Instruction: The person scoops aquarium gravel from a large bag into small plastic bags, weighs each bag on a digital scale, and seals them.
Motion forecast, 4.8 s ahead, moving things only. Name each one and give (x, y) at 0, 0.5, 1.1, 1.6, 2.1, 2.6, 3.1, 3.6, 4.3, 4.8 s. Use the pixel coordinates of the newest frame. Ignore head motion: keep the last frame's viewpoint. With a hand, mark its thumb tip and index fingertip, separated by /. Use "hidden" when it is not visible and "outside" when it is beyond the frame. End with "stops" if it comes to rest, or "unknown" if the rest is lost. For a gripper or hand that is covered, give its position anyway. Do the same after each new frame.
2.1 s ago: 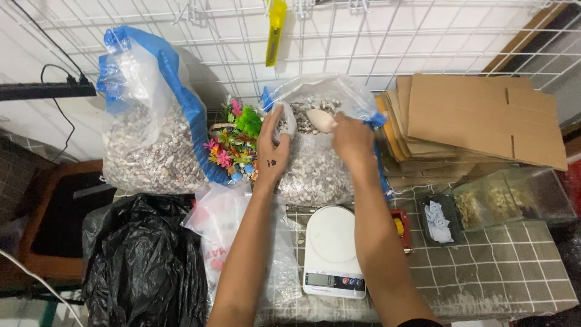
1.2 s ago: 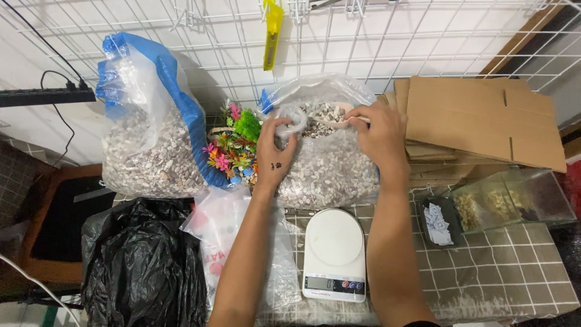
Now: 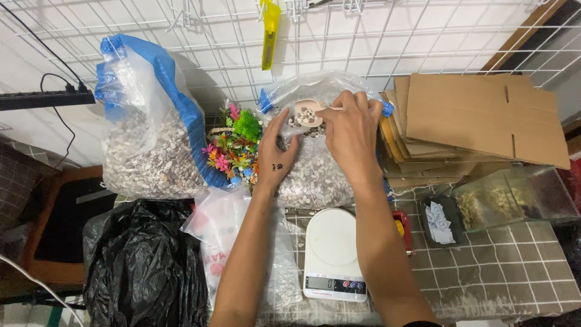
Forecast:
pale pink plastic scoop: (310, 114) (309, 105) (342, 126) (328, 118) (333, 113) (314, 114) (303, 111) (305, 104) (338, 124) (332, 126)
left hand: (296, 135)/(289, 107) (297, 134)/(288, 105) (297, 133)/(287, 105) (298, 132)/(288, 105) (297, 132)/(285, 104) (298, 134)/(288, 105) (296, 133)/(282, 103) (297, 133)/(281, 103) (292, 128)/(275, 104) (281, 122)/(280, 119)
right hand: (329, 122)/(320, 120) (327, 116)/(320, 120) (352, 129)/(352, 121) (333, 123)/(336, 115) (349, 117)/(348, 109) (326, 119)/(323, 110) (317, 116)/(310, 112) (322, 112)/(315, 111) (352, 119)/(359, 122) (340, 120)/(346, 111)

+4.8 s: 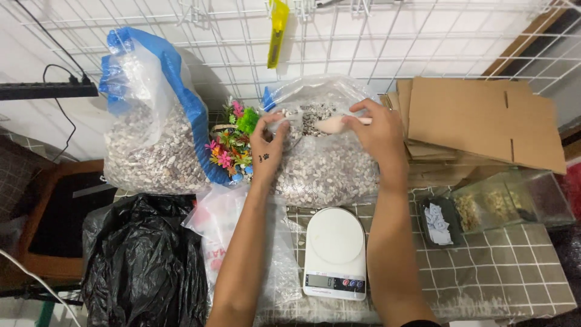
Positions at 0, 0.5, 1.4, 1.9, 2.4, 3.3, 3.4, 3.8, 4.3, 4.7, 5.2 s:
pale pink plastic scoop: (336, 124) (342, 137) (327, 121) (318, 121) (308, 125) (305, 113) (309, 113) (325, 126) (328, 125) stops
small clear plastic bag of gravel: (287, 125) (271, 123) (264, 123) (265, 124) (259, 121) (270, 125) (273, 126) (278, 128) (299, 136) (302, 136) (292, 126)
left hand: (286, 119)/(284, 116) (260, 111)/(260, 109) (246, 107)/(245, 111) (249, 108)/(246, 110) (240, 107)/(241, 108) (252, 108)/(252, 108) (253, 109)/(253, 110) (269, 113)/(268, 112) (296, 127)/(289, 141) (291, 134)/(294, 137) (273, 121)/(285, 110)
right hand: (344, 119)/(350, 110) (354, 115)/(363, 122) (338, 103)/(349, 116) (317, 82)/(331, 85) (307, 95)/(312, 104) (321, 94)/(323, 98) (329, 96)/(331, 99) (338, 107)/(340, 110) (349, 105)/(346, 116) (342, 127)/(346, 125) (338, 132)/(340, 129)

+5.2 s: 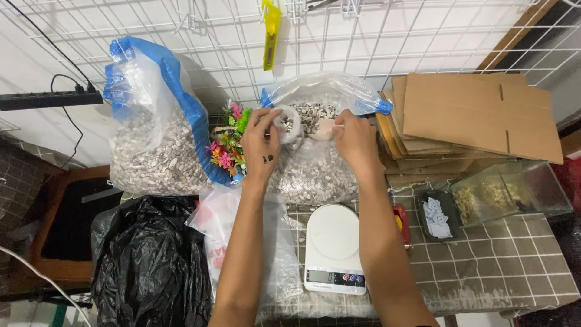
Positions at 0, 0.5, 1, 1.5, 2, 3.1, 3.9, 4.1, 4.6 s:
pale pink plastic scoop: (326, 129) (332, 116) (308, 116) (338, 117) (322, 124) (326, 118) (314, 108) (331, 109) (324, 121)
small clear plastic bag of gravel: (288, 126) (293, 127) (293, 128) (293, 127) (294, 125) (298, 135) (297, 131) (298, 128) (293, 131)
left hand: (269, 123)/(280, 111) (281, 124)/(287, 112) (293, 132)/(288, 108) (307, 135)/(284, 105) (302, 137)/(298, 131) (301, 138)/(297, 111) (303, 132)/(290, 111) (297, 129)/(296, 126) (272, 130)/(281, 128)
right hand: (334, 132)/(335, 128) (348, 125)/(349, 120) (320, 127)/(314, 123) (348, 121)/(348, 115) (323, 143)/(327, 133) (341, 122)/(341, 120) (325, 115)/(323, 111) (339, 116)/(344, 112) (333, 128)/(332, 125)

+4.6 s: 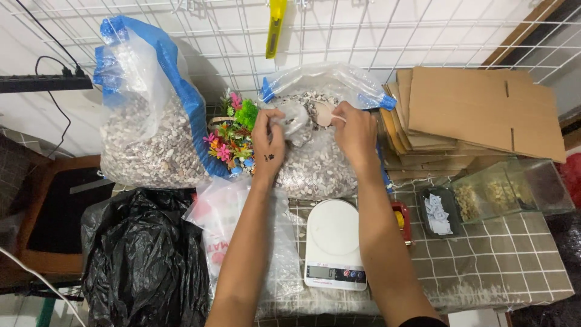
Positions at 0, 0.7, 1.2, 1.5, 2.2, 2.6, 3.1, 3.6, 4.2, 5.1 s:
pale pink plastic scoop: (326, 114) (325, 115) (337, 100) (326, 111) (324, 95) (337, 122) (324, 117) (325, 112) (324, 108) (348, 104)
left hand: (273, 121)/(283, 119) (273, 115)/(289, 112) (280, 128)/(291, 105) (289, 125)/(297, 104) (289, 123)/(290, 120) (276, 118)/(277, 119) (296, 129)/(297, 117) (290, 129)/(294, 120) (297, 131)/(299, 95) (298, 129)/(291, 123)
right hand: (334, 121)/(334, 118) (341, 118)/(338, 120) (359, 102)/(355, 105) (341, 114)/(346, 113) (333, 106)/(337, 102) (347, 124)/(351, 122) (331, 120)/(336, 124) (329, 116)/(336, 118) (334, 111)/(346, 113) (357, 92)/(366, 97)

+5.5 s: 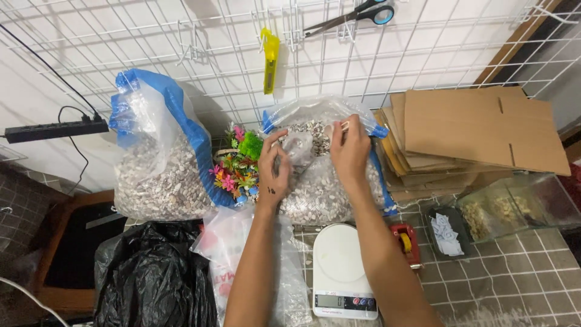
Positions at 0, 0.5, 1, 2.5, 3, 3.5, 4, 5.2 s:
pale pink plastic scoop: (333, 131) (332, 136) (339, 124) (330, 137) (333, 127) (328, 117) (333, 126) (352, 159)
left hand: (287, 153)/(288, 162) (291, 156)/(300, 140) (297, 161)/(296, 131) (298, 149)/(288, 134) (302, 154)/(296, 134) (287, 151)/(288, 142) (295, 154)/(293, 150) (286, 151)/(287, 146)
right hand: (334, 124)/(340, 127) (354, 127)/(356, 127) (375, 115)/(377, 117) (353, 123)/(357, 116) (361, 118)/(364, 119) (363, 106)/(360, 107) (351, 118)/(357, 119) (343, 167)/(345, 142)

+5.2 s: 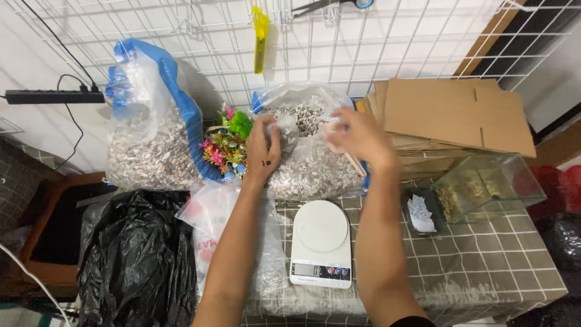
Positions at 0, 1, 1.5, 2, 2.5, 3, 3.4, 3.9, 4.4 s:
small clear plastic bag of gravel: (285, 134) (262, 232) (264, 233) (299, 206) (322, 219) (318, 217) (319, 217) (320, 215) (310, 202)
left hand: (275, 127)/(276, 123) (276, 122)/(279, 122) (294, 110)/(294, 99) (254, 210)/(249, 194) (298, 195)/(307, 184) (297, 207)/(306, 203) (298, 214)/(304, 197) (330, 242)/(309, 183) (317, 215)/(295, 180)
right hand: (327, 140)/(330, 119) (277, 220)/(268, 213) (277, 218)/(266, 210) (318, 190)/(312, 186) (336, 208)/(328, 184) (366, 174)/(361, 160) (344, 185)/(338, 176) (363, 187)/(351, 169) (337, 186)/(320, 179)

